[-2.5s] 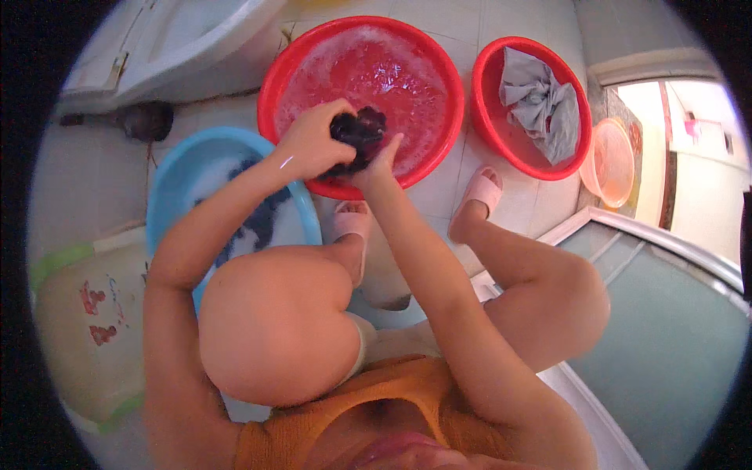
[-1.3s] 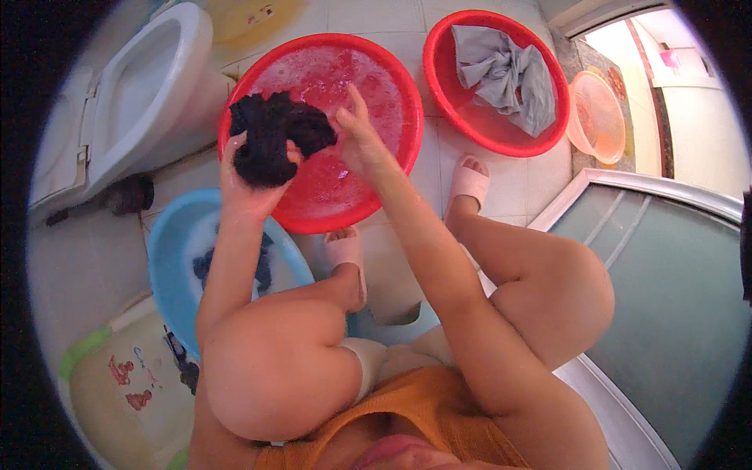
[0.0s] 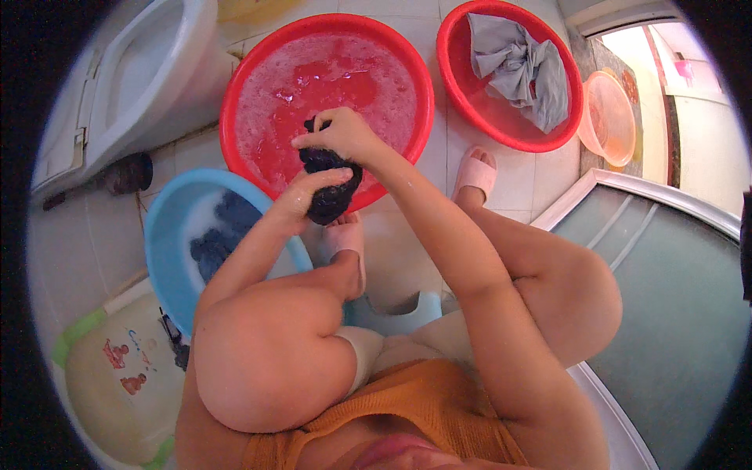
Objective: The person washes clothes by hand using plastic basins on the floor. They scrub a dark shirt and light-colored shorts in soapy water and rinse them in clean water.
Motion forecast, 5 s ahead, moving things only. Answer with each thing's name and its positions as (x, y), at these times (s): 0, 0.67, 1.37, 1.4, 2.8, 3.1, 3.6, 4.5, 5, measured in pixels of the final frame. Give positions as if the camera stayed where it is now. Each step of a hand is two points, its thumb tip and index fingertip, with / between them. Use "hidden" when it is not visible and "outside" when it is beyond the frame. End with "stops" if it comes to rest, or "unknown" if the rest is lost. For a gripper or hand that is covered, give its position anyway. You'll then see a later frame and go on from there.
dark garment: (330, 174) (390, 153) (484, 94) (481, 86) stops
wide red plastic basin: (327, 113) (327, 113) (321, 116) (319, 115) (323, 103) (314, 95) (308, 108) stops
left hand: (340, 174)/(345, 169) (397, 150)/(372, 123) (264, 159)/(248, 146) (257, 154)/(241, 143) (225, 96)/(234, 112) (250, 108)/(238, 112) (537, 114)/(483, 86) (417, 114)/(414, 83) (416, 102)/(412, 77)
right hand: (294, 148)/(317, 142) (390, 105)/(396, 108) (465, 105)/(489, 103) (455, 110)/(482, 106) (412, 129)/(395, 140) (432, 90)/(432, 101) (613, 41)/(620, 49) (484, 132)/(485, 131) (482, 149)/(482, 148)

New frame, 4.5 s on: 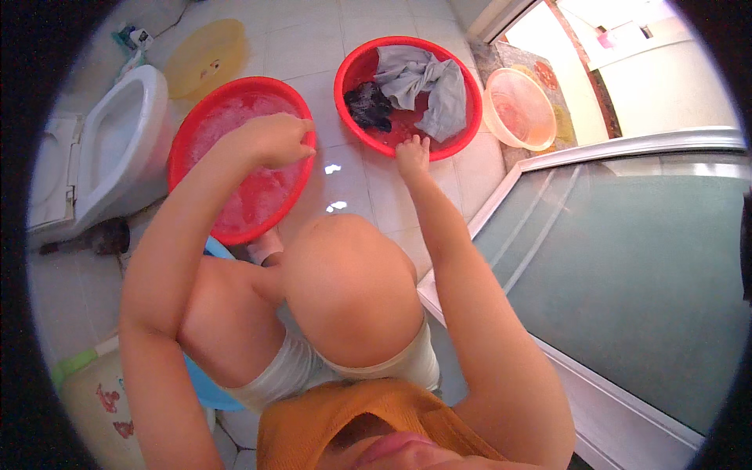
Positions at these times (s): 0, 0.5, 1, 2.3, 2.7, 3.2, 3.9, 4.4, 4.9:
light gray shorts: (423, 86) (423, 86) (423, 86) (403, 152) (400, 167) (420, 120) (431, 69) (402, 84) (386, 91)
deep red plastic basin: (408, 99) (409, 112) (399, 152) (396, 163) stops
left hand: (306, 150)/(305, 127) (304, 141)/(302, 123) (295, 137)/(293, 112) (391, 217)/(382, 185) (368, 170)/(376, 167) (359, 91)/(367, 75) outside outside (405, 18)/(398, 8)
right hand: (398, 155)/(400, 154) (398, 170)/(399, 169) (393, 211)/(396, 206) (392, 213)/(394, 201) (403, 185)/(401, 177) (505, 133)/(494, 115) (533, 38)/(529, 25) (460, 49)/(456, 37) outside

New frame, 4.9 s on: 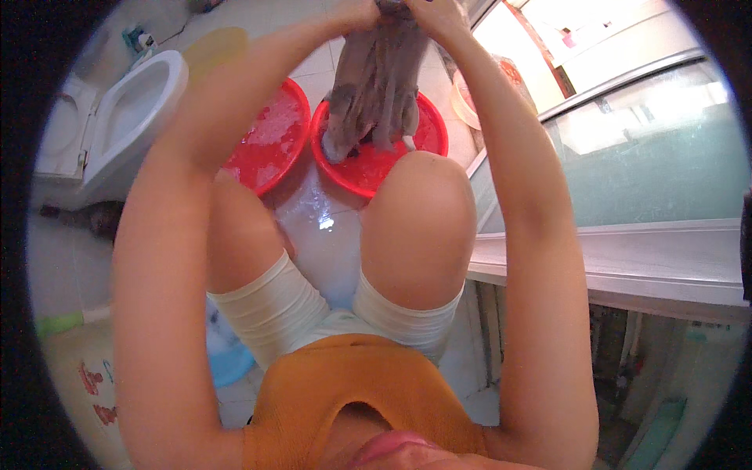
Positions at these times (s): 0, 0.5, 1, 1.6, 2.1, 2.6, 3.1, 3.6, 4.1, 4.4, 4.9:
light gray shorts: (376, 80) (447, 65) (387, 119) (390, 131) (391, 150) (392, 120) (382, 143) (379, 123) (381, 132) (376, 141) (375, 129)
left hand: (389, 15)/(385, 10) outside (343, 160)/(353, 154) (365, 172)/(361, 167) (372, 126)/(369, 121) (341, 132)/(339, 132) (361, 105)/(351, 108) (406, 120)/(403, 115) (419, 134)/(412, 136) (375, 96)/(373, 109) (413, 125)/(408, 126)
right hand: outside outside (392, 166)/(415, 162) (389, 157)/(395, 120) (399, 113)/(406, 100) (416, 100)/(414, 90) (397, 112)/(406, 115) (391, 101)/(376, 101) (394, 108)/(389, 111) (400, 113)/(386, 115) (390, 101)/(378, 108)

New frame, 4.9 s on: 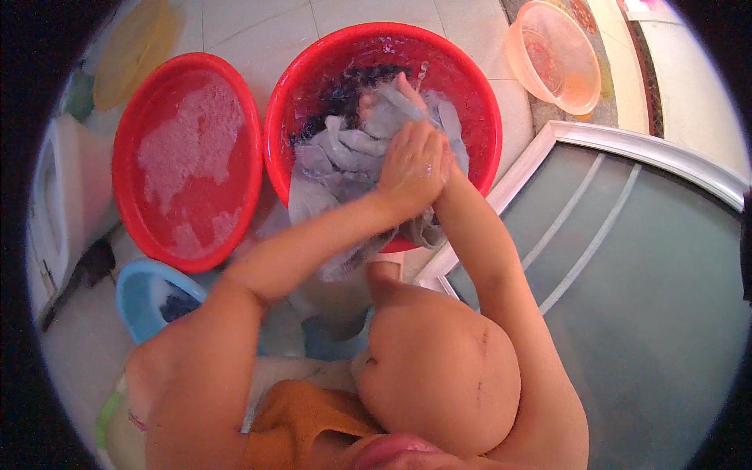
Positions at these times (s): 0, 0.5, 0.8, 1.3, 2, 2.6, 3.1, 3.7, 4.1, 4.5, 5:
light gray shorts: (364, 170) (383, 178) (372, 169) (376, 182) (376, 165) (385, 164) (369, 157) (379, 145) (395, 146) (391, 140) (401, 140)
left hand: (435, 133)/(426, 131) (406, 58)/(395, 78) (368, 76)/(360, 78) (421, 123)/(422, 114) (337, 128)/(351, 110) (358, 112)/(350, 94) (395, 93)/(378, 88) (344, 128)/(346, 106) (375, 116)/(360, 109) (437, 128)/(430, 122) (370, 90)/(377, 102)
right hand: (399, 77)/(378, 89) (416, 87)/(394, 89) (402, 95)/(386, 99) (403, 89)/(405, 88) (385, 142)/(387, 126) (390, 132)/(398, 127) (381, 101)/(359, 99) (403, 122)/(392, 118) (392, 126)/(397, 132) (409, 100)/(389, 97) (491, 100)/(454, 83)

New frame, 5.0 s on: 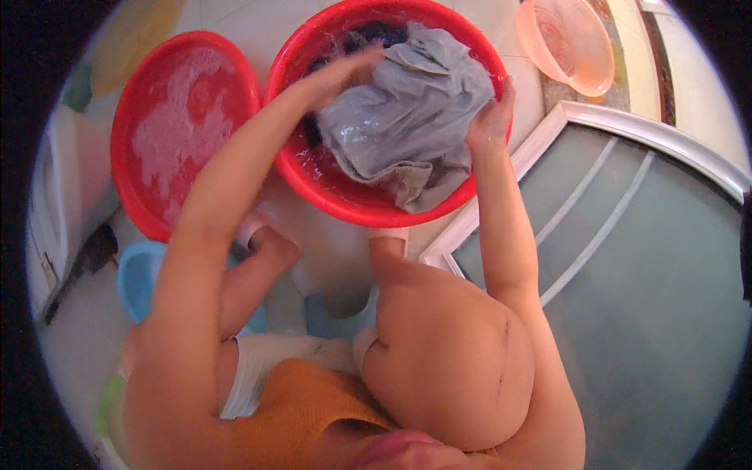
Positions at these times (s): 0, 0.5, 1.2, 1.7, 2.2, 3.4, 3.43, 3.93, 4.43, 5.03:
light gray shorts: (405, 115) (391, 111) (408, 117) (401, 114) (413, 110) (405, 115) (395, 114) (405, 125) (403, 97) (393, 114)
left hand: (373, 66)/(381, 79) (349, 80)/(341, 73) (374, 90)/(367, 67) (393, 77)/(386, 70) (392, 93)/(378, 87) (377, 103)/(376, 93) (372, 100)/(373, 89) (408, 81)/(396, 79) (380, 151)/(381, 131) (402, 106)/(406, 98)
right hand: (496, 75)/(458, 58) (390, 115)/(403, 111) (445, 88)/(427, 84) (409, 89)/(407, 89) (454, 68)/(431, 63) (408, 103)/(412, 100) (401, 103)/(407, 99) (436, 80)/(420, 79) (412, 41)/(427, 44) (399, 142)/(418, 135)

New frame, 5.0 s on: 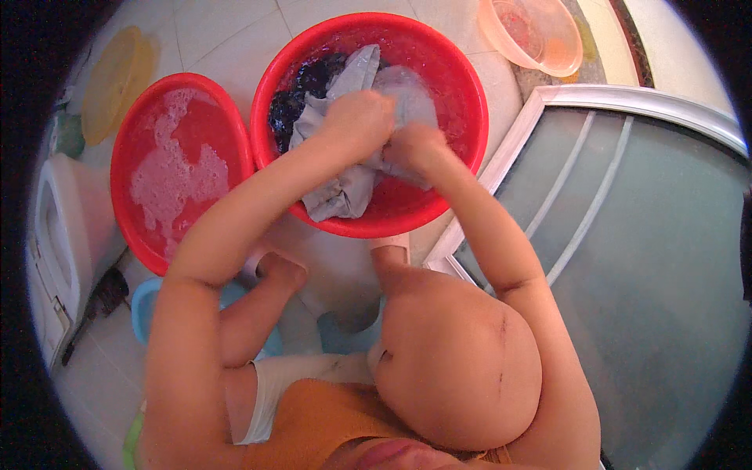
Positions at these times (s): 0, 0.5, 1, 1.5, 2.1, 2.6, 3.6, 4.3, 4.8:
light gray shorts: (367, 132) (366, 145) (364, 125) (347, 148) (367, 143) (359, 124) (353, 127) (348, 113) (352, 124)
left hand: (372, 124)/(375, 115) (336, 103)/(344, 96) (323, 94)/(336, 90) (354, 83)/(359, 65) (420, 108)/(408, 109) (340, 69)/(348, 74) (334, 65)/(344, 77) (381, 118)/(372, 118) (353, 115)/(340, 107)
right hand: (378, 157)/(395, 146) (395, 84)/(405, 78) (453, 65)/(444, 56) (377, 105)/(386, 96) (398, 89)/(379, 93) (451, 53)/(415, 52) (431, 49)/(390, 54) (382, 104)/(366, 110) (432, 59)/(412, 67)

